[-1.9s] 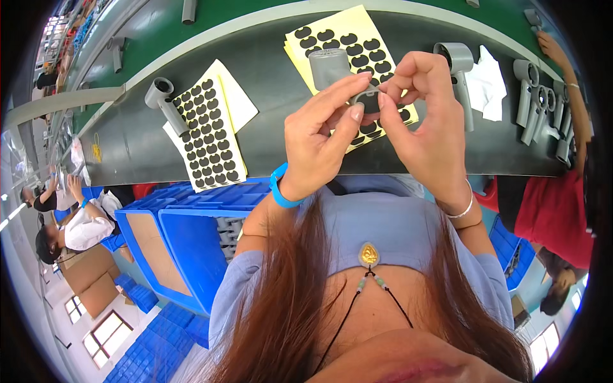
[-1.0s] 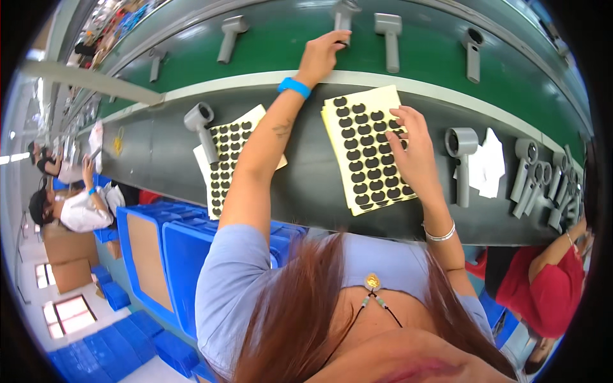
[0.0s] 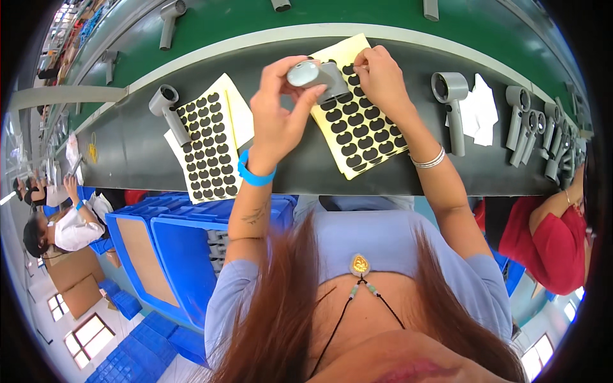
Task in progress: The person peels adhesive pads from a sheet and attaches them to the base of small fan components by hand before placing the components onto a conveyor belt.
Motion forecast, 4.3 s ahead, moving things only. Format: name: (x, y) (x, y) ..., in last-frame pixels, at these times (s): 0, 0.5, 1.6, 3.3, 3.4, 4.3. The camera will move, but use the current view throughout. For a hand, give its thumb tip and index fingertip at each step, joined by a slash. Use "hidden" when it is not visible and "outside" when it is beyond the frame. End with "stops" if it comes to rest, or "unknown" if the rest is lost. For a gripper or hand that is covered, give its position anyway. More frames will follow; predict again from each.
small gray handheld fan: (321, 79) (339, 81) (344, 85) stops
black oval adhesive pad: (360, 67) (374, 60) (374, 116) (377, 116) (377, 116) (371, 119)
left hand: (322, 88)/(303, 59) (343, 98)/(341, 66) (367, 131)/(369, 91) (367, 130)/(371, 95) (368, 129)/(372, 95) (365, 130)/(371, 101)
right hand: (358, 67)/(360, 62) (384, 60)/(383, 60) (388, 116)/(403, 93) (392, 117)/(406, 92) (392, 117)/(406, 92) (385, 126)/(397, 99)

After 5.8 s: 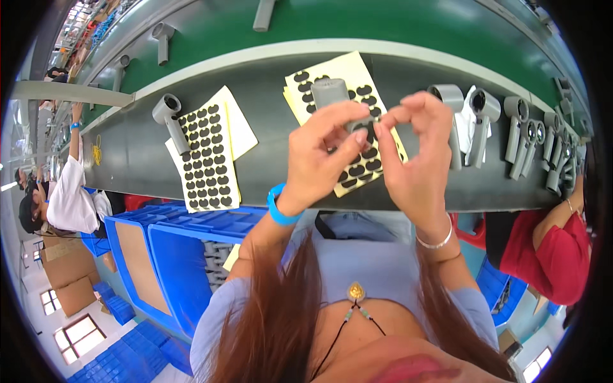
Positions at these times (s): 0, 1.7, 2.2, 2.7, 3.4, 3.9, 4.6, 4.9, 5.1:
small gray handheld fan: (335, 100) (293, 161) (297, 134) (314, 127) (290, 17) outside outside stops
small gray handheld fan: (264, 13) (264, 13) (264, 13) (264, 13) (264, 13) (186, 28) (274, 14) (316, 59) (287, 77)
left hand: (358, 136)/(361, 111) (333, 137)/(334, 119) (329, 144)/(328, 128) (328, 168)/(329, 151) (359, 111)/(358, 95) (186, 44)/(171, 48) (264, 24)/(248, 2) (325, 90)/(320, 60) (300, 101)/(286, 69)

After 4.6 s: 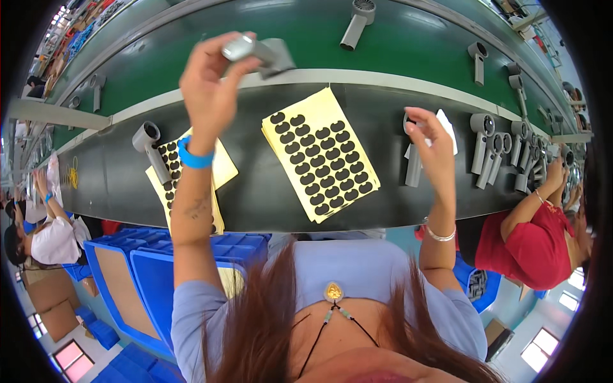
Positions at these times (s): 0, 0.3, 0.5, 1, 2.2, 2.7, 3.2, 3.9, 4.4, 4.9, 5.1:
small gray handheld fan: (261, 54) (305, 114) (277, 127) (272, 131) (290, 144) (292, 143) (294, 143) (293, 144) (308, 101) (260, 55) (260, 55)
small gray handheld fan: (478, 61) (478, 61) (478, 61) (478, 61) (478, 61) (478, 61) (478, 61) (478, 61) (478, 61) (478, 61) (394, 25)
black oval adhesive pad: (323, 133) (323, 133) (323, 133) (326, 125) (310, 164) (311, 165) (313, 166) (315, 168) hidden hidden hidden
left hand: (248, 60)/(234, 37) (305, 127)/(302, 101) (282, 137)/(270, 109) (281, 146)/(263, 121) (313, 184)/(309, 148) (312, 182)/(310, 149) (311, 181)/(310, 152) (312, 184)/(311, 156) (335, 157)/(325, 139) (350, 55)/(355, 45) (379, 48)/(394, 45)
right hand: (404, 127)/(404, 110) (340, 194)/(339, 157) (349, 181)/(350, 153) (326, 126)/(329, 120) (330, 166)/(340, 135) (329, 166)/(340, 137) (330, 167)/(339, 139) (331, 168)/(340, 135) (320, 109)/(303, 111) (362, 34)/(363, 27) (415, 107)/(412, 99)

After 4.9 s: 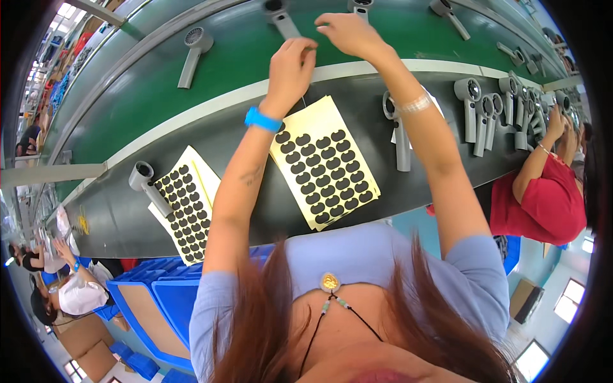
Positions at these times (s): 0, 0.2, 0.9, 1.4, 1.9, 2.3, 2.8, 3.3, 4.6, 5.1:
small gray handheld fan: (360, 8) (352, 11) (266, 127) (244, 150) (239, 150) (252, 157) (295, 151) (295, 154) (297, 152) (310, 102)
black oval adhesive pad: (338, 135) (338, 135) (338, 135) (322, 141) (312, 137) (319, 131) (325, 166) (324, 167) (323, 169) hidden
left hand: (313, 53)/(316, 42) (345, 37)/(359, 30) (292, 117)/(271, 100) (273, 141)/(245, 124) (266, 148)/(246, 129) (288, 169)/(264, 136) (324, 173)/(316, 140) (325, 176)/(318, 142) (324, 174)/(320, 148) (317, 138)/(313, 117)
right hand: (322, 28)/(323, 21) (390, 92)/(386, 84) (340, 134)/(338, 126) (319, 139)/(318, 131) (311, 135)/(312, 132) (328, 128)/(329, 124) (338, 160)/(347, 130) (335, 162)/(344, 136) (340, 167)/(345, 137) (336, 159)/(342, 155)

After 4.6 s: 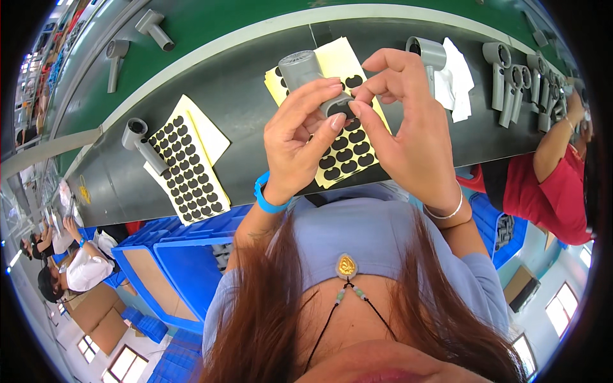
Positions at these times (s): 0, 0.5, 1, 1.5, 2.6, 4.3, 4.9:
small gray handheld fan: (308, 78) (307, 35) outside outside stops
small gray handheld fan: outside outside outside hidden (314, 81) (315, 83) (321, 79)
black oval adhesive pad: hidden hidden (363, 72) (363, 72) (359, 109) (339, 107) (349, 113)
left hand: (339, 118)/(336, 87) (332, 76)/(328, 52) outside outside (331, 113)/(319, 80) (336, 120)/(330, 87) (345, 123)/(340, 93)
right hand: (361, 109)/(369, 72) (361, 90)/(371, 84) (556, 189)/(552, 202) (385, 91)/(379, 78) (373, 103)/(384, 71) (353, 106)/(368, 75) (373, 114)/(385, 78)

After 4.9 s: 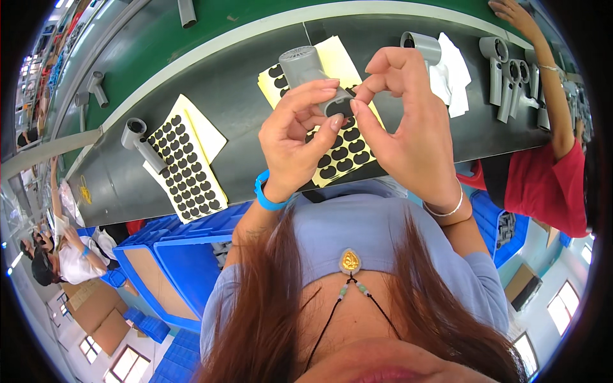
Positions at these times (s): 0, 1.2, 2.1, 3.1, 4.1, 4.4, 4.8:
small gray handheld fan: (310, 76) outside hidden hidden hidden hidden hidden
small gray handheld fan: hidden hidden (277, 77) (305, 75) (307, 74) (309, 73) (311, 79)
black oval adhesive pad: hidden hidden (339, 81) (334, 100) stops
left hand: (336, 118)/(330, 89) outside (304, 87)/(306, 55) (344, 136)/(344, 77) (348, 131)/(344, 80) (349, 128)/(345, 80) (350, 117)/(348, 86)
right hand: (363, 108)/(373, 72) (355, 72)/(358, 61) (349, 77)/(349, 74) (351, 100)/(359, 67) (351, 100)/(356, 68) (352, 99)/(357, 68) (358, 101)/(351, 61)

